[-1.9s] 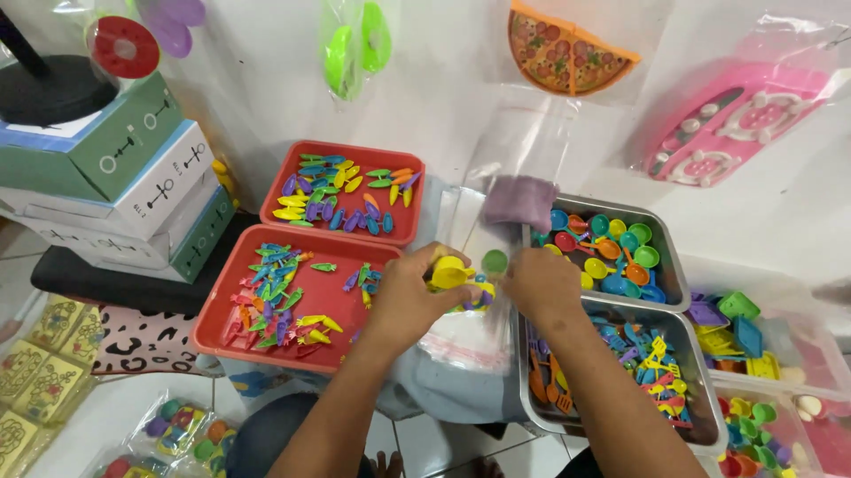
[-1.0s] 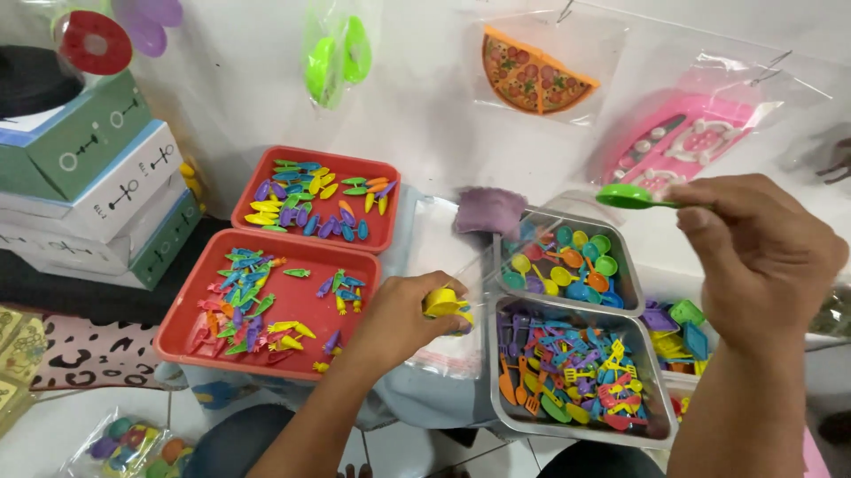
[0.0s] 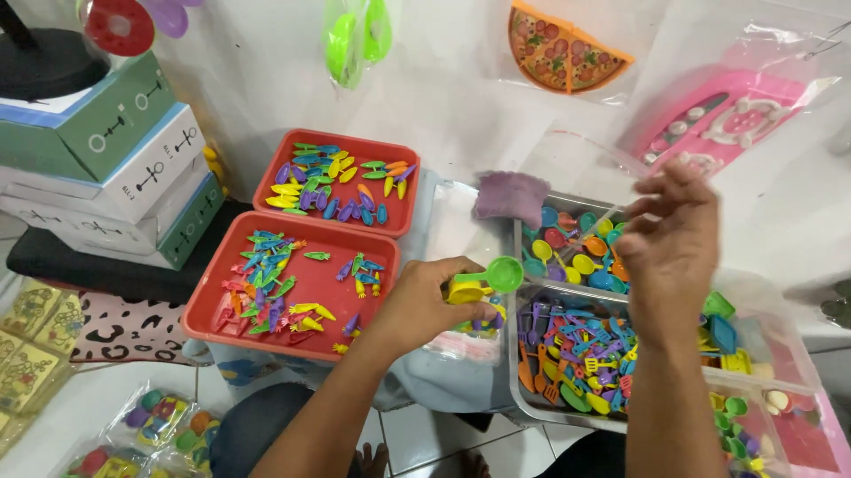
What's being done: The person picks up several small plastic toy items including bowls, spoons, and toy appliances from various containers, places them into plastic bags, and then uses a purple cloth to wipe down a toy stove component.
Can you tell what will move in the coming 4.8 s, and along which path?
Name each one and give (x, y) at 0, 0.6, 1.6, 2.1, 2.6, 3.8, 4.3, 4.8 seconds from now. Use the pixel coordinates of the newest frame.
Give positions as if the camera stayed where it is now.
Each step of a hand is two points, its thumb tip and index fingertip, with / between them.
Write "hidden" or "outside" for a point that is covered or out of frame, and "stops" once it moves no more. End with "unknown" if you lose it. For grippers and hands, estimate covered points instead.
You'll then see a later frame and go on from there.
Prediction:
clear plastic bag with yellow toy kitchen set: (480, 295) (483, 301) (485, 303) (490, 291) (496, 283) (492, 284) (524, 299) (510, 266)
small green toy pan: (503, 275) (516, 277) (515, 281) (514, 289) (520, 288) (515, 285) (545, 295) (526, 253)
left hand: (488, 318)/(482, 279) (492, 313)/(484, 283) (496, 308)/(485, 286) (495, 300)/(491, 270) (487, 264)/(500, 255) (483, 258)/(473, 251) (509, 327)/(506, 257) (502, 286)/(496, 259)
right hand: (623, 229)/(667, 166) (529, 276)/(532, 253) (506, 290)/(534, 229) (525, 278)/(524, 265) (532, 269)/(528, 264) (541, 264)/(548, 253) (568, 248)/(569, 247) (669, 245)/(553, 227)

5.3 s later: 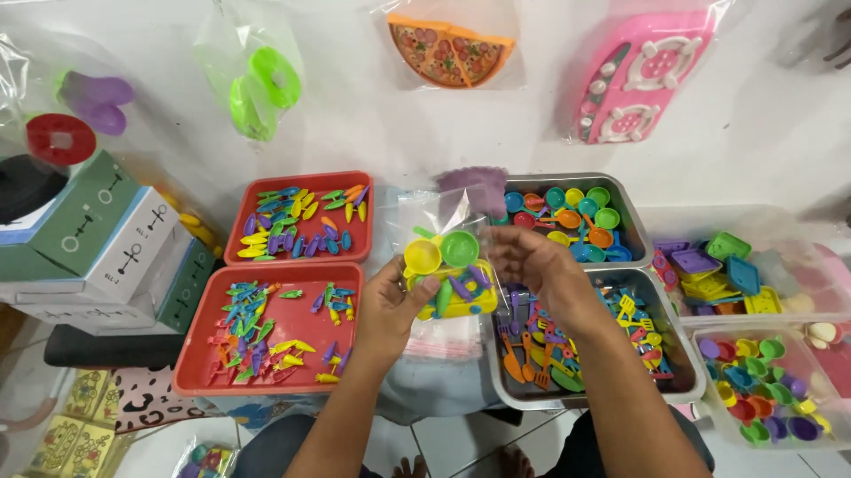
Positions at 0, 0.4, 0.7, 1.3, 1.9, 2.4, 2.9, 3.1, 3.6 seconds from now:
clear plastic bag with yellow toy kitchen set: (447, 267) (457, 264) (472, 266) (452, 294) (461, 293) (332, 399) (229, 422) (186, 418) (186, 402)
small green toy pan: (459, 248) (473, 249) (488, 255) (466, 276) (474, 271) (338, 373) (254, 379) (228, 381) (175, 385)
left hand: (436, 279)/(433, 258) (463, 304)/(445, 267) (463, 298)/(440, 263) (395, 258)/(395, 228) (346, 243)/(336, 171) (327, 410)/(341, 375) (292, 414)/(308, 364) (251, 415)/(268, 350) (163, 411)/(188, 395)
right hand: (543, 237)/(481, 234) (473, 294)/(477, 248) (476, 297)/(481, 278) (468, 318)/(457, 291) (483, 317)/(477, 294) (322, 425)/(346, 324) outside/(175, 422) outside/(116, 416) (262, 387)/(275, 312)

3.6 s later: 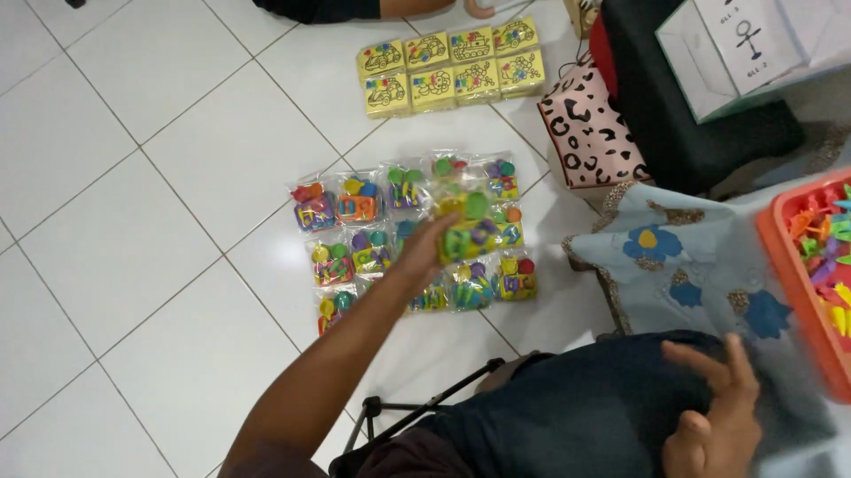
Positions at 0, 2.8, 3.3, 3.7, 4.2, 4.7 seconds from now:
purple toy stove with yellow burners: outside outside (776, 469) outside outside outside
right hand: (697, 404)/(735, 336) outside (753, 473)/(763, 477) outside outside outside

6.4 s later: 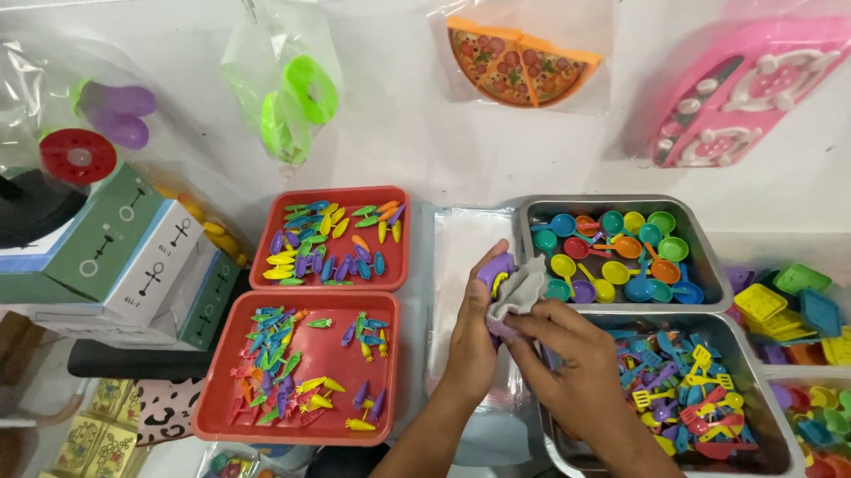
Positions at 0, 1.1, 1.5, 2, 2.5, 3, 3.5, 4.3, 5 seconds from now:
purple toy stove with yellow burners: (496, 279) (512, 298) (492, 288) (453, 281) (487, 297) (499, 312) (510, 328) (480, 298) (481, 288)
purple cloth: (519, 295) (541, 309) (519, 307) (496, 303) (530, 297) (549, 285) (542, 293) (523, 300) (517, 312)
left hand: (474, 284)/(503, 245) (505, 299)/(532, 262) (472, 289)/(502, 249) (425, 280)/(449, 237) (457, 292)/(495, 246) (516, 307)/(550, 285) (515, 315)/(540, 323) (455, 275)/(493, 245) (445, 296)/(491, 249)
right hand: (513, 340)/(509, 321) (543, 322)/(543, 301) (513, 335)/(509, 315) (494, 355)/(485, 343) (517, 334)/(510, 312) (536, 322)/(535, 298) (540, 328)/(537, 300) (529, 343)/(508, 320) (504, 355)/(494, 335)

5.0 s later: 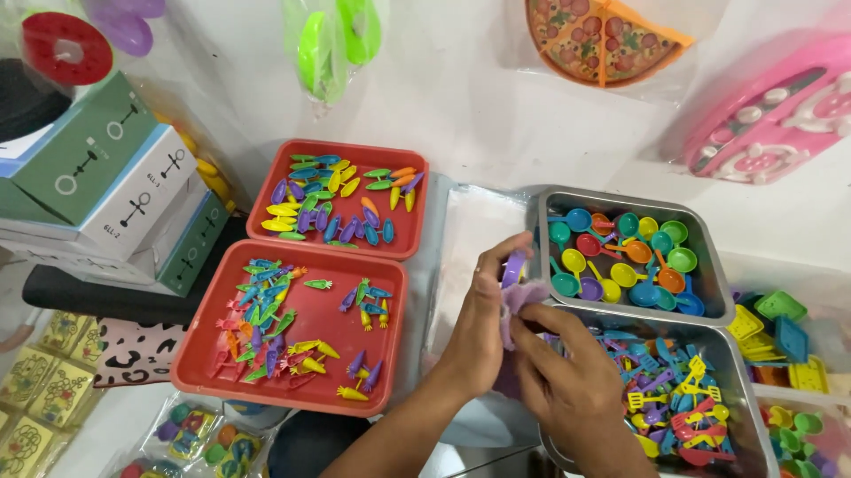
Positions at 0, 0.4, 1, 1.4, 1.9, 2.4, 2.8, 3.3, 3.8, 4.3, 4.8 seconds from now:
purple toy stove with yellow burners: (512, 275) (527, 306) (512, 273) (465, 279) (491, 300) (512, 329) (529, 354) (528, 343) (527, 333) (503, 285) (469, 283)
purple cloth: (520, 305) (550, 287) (524, 293) (486, 321) (532, 302) (535, 291) (543, 293) (533, 290) (553, 306) (520, 333) (486, 340)
left hand: (478, 277)/(523, 235) (552, 305)/(552, 264) (479, 278)/(522, 242) (408, 246)/(467, 220) (449, 255)/(516, 234) (533, 304)/(536, 333) (527, 304)/(515, 347) (530, 298)/(543, 326) (512, 303)/(549, 271) (472, 281)/(525, 249) (416, 249)/(485, 221)
right hand: (518, 348)/(513, 326) (556, 324)/(550, 297) (517, 347)/(507, 315) (493, 367)/(480, 347) (534, 342)/(530, 309) (551, 336)/(536, 308) (552, 330)/(543, 298) (549, 333)/(536, 314) (554, 331)/(559, 299) (522, 354)/(521, 326) (506, 370)/(498, 356)

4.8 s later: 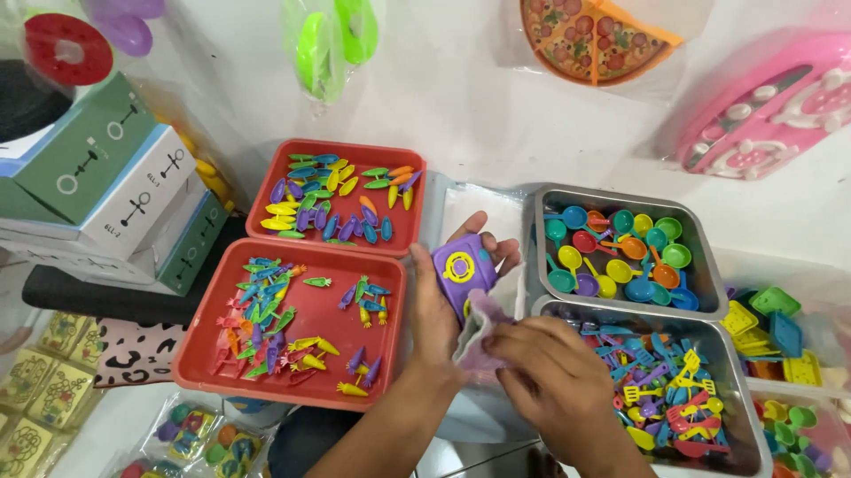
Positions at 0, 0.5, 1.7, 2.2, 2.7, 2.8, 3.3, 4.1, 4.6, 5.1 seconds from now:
purple toy stove with yellow burners: (464, 276) (504, 284) (505, 277) (512, 306) (489, 291) (479, 285) (463, 274) (486, 275) (507, 288) (522, 299)
purple cloth: (481, 332) (513, 313) (502, 318) (533, 297) (509, 306) (503, 315) (593, 286) (546, 303) (602, 315) (531, 296)
left hand: (412, 243)/(479, 216) (465, 267)/(530, 235) (474, 264)/(524, 236) (483, 264)/(543, 249) (459, 256)/(510, 234) (440, 250)/(494, 226) (474, 254)/(464, 214) (507, 273)/(502, 231) (484, 256)/(516, 234) (492, 264)/(542, 250)
right hand: (501, 362)/(493, 347) (524, 340)/(522, 315) (513, 348)/(507, 331) (546, 331)/(537, 304) (521, 339)/(507, 307) (513, 348)/(500, 319) (646, 275)/(625, 258) (540, 314)/(554, 281) (623, 306)/(633, 281) (535, 329)/(527, 308)

